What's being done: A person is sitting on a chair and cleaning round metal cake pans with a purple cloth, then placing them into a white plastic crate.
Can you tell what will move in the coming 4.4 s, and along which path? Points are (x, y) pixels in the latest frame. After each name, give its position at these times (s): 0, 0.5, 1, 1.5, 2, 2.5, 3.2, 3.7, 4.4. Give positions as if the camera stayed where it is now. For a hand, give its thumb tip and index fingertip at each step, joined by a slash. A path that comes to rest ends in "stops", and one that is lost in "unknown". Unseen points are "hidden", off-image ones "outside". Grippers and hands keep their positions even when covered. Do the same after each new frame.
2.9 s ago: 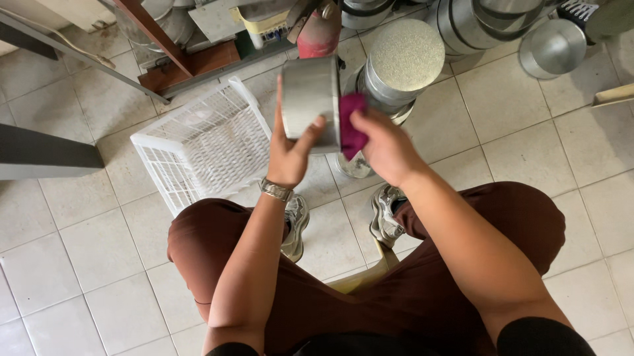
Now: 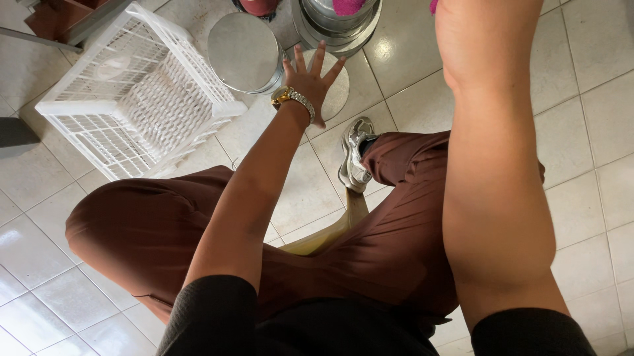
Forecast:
purple cloth: hidden hidden outside outside outside outside (228, 158) (219, 122) (240, 105)
round metal cake pan: (244, 52) (244, 52) (244, 52) (244, 52) (244, 52) (205, 26) (164, 123) (165, 104) (185, 103)
left hand: (324, 138)/(344, 63) (349, 130)/(346, 56) outside (272, 69)/(252, 11) (266, 108)/(251, 27) (243, 82)/outside (117, 110)/(181, 83) (132, 95)/(184, 72) (126, 90)/(190, 68)

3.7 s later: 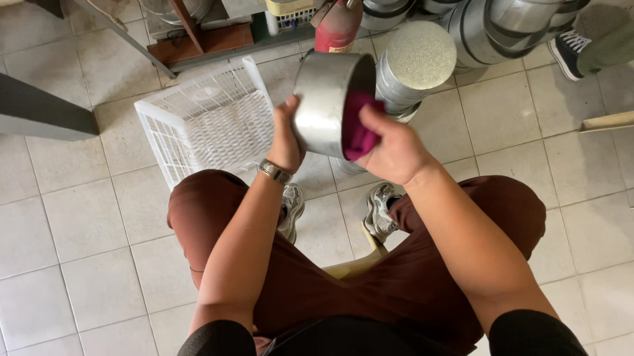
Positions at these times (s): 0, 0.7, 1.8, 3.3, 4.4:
purple cloth: (360, 125) (354, 126) (350, 113) (375, 138) (341, 102)
round metal cake pan: (334, 104) (339, 108) (355, 110) (350, 92) (332, 140)
left hand: (299, 97)/(317, 98) (294, 94)/(316, 98) (303, 96)/(338, 103) (342, 133)/(316, 73) (309, 104)/(317, 132)
right hand: (364, 115)/(349, 112) (342, 145)/(352, 136) (352, 152)/(343, 139) (381, 108)/(371, 120) (331, 159)/(323, 127)

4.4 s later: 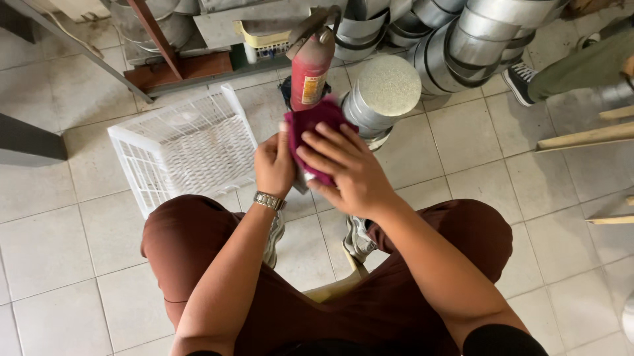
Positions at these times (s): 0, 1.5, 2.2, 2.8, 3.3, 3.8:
purple cloth: (315, 133) (322, 130) (343, 124) (369, 124) (384, 118) (313, 150)
round metal cake pan: (307, 168) (304, 145) (312, 151) (329, 151) (313, 145) (301, 141)
left hand: (285, 133)/(294, 159) (281, 137)/(283, 170) (288, 151)/(277, 178) (271, 141)/(291, 135) (278, 128)/(279, 156) (282, 132)/(278, 163)
right hand: (306, 186)/(298, 156) (328, 147)/(331, 114) (337, 125)/(325, 120) (368, 108)/(355, 109) (404, 119)/(385, 99) (303, 182)/(298, 149)

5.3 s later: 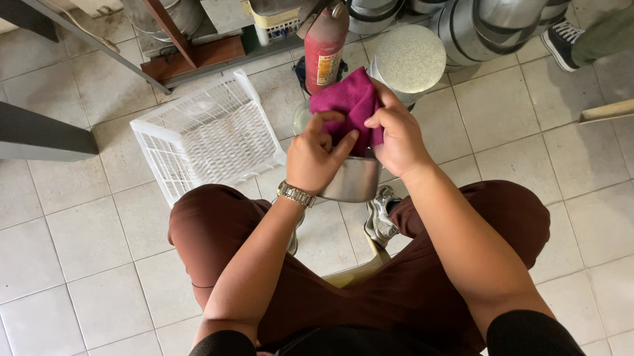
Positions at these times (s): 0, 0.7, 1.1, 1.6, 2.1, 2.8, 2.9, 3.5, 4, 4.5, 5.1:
purple cloth: (349, 107) (379, 112) (408, 108) (456, 130) (550, 148) (555, 197) (557, 197) (518, 173) (476, 165) (410, 150) (379, 127)
round metal cake pan: (349, 176) (307, 157) (314, 172) (343, 200) (378, 238) (404, 246) (409, 244) (411, 245) (382, 217) (391, 200) (397, 220)
left hand: (355, 142)/(341, 128) (305, 128)/(301, 124) (303, 124)/(304, 115) (334, 104)/(320, 136) (416, 202)/(416, 147) (453, 212)/(459, 147) (440, 195)/(440, 181) (399, 159)/(357, 185) (381, 139)/(362, 167) (401, 151)/(389, 142) (402, 178)/(410, 140)
right hand: (368, 124)/(360, 83) (424, 101)/(419, 88) (490, 86)/(493, 84) (611, 87)/(602, 131) outside outside outside outside (583, 135)/(569, 136) (421, 154)/(416, 155) (414, 130)/(400, 128)

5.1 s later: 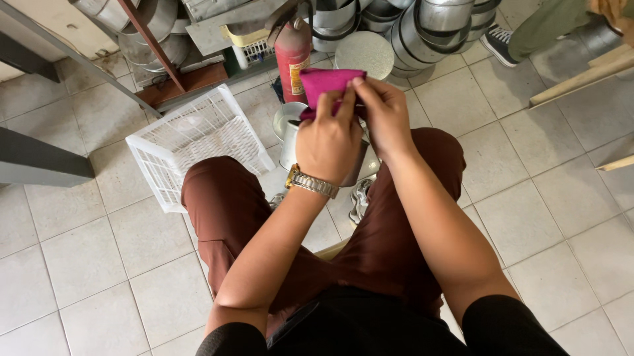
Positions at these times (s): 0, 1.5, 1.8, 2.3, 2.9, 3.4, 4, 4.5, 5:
purple cloth: (329, 87) (331, 91) (332, 102) (344, 71) (283, 96) (305, 72) (279, 93) hidden hidden
round metal cake pan: (355, 161) (306, 142) (302, 135) (289, 123) (278, 126) (288, 103) (276, 126) (302, 97) (354, 93)
left hand: (352, 125)/(353, 91) (306, 101)/(304, 107) (311, 101)/(308, 86) (281, 97)/(263, 123) (249, 95)/(265, 117) (252, 94)/(268, 119) (249, 101)/(265, 125) (250, 98)/(270, 110) (334, 318)/(341, 294)
right hand: (357, 87)/(348, 90) (342, 86)/(347, 78) (341, 99)/(347, 90) (359, 61)/(358, 74) (287, 138)/(274, 115) (286, 136)/(271, 111) (283, 142)/(266, 121) (337, 97)/(326, 99) (387, 83)/(364, 84)

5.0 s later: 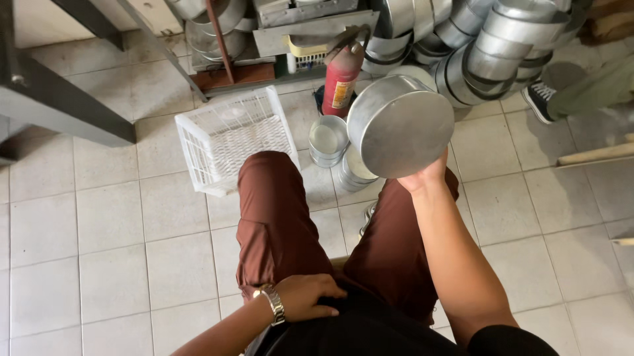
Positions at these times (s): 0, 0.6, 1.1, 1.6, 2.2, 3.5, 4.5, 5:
purple cloth: hidden hidden (398, 82) (367, 83) (379, 72) (364, 93) (383, 96) (368, 94)
round metal cake pan: (400, 127) (395, 115) (369, 113) (349, 113) (347, 100) (341, 116) (353, 115) (346, 118)
left hand: (338, 319)/(347, 300) (341, 300)/(349, 288) (351, 75)/(356, 79) (347, 88)/(348, 98) (315, 87)/(325, 103) (312, 102)/(326, 115) (322, 106)/(326, 132) (318, 104)/(321, 131)
right hand: (432, 126)/(411, 121) (434, 109)/(419, 105) (398, 78)/(401, 90) (360, 122)/(354, 98) (370, 110)/(371, 83) (351, 118)/(369, 77) (393, 93)/(388, 83) (376, 102)/(372, 83)

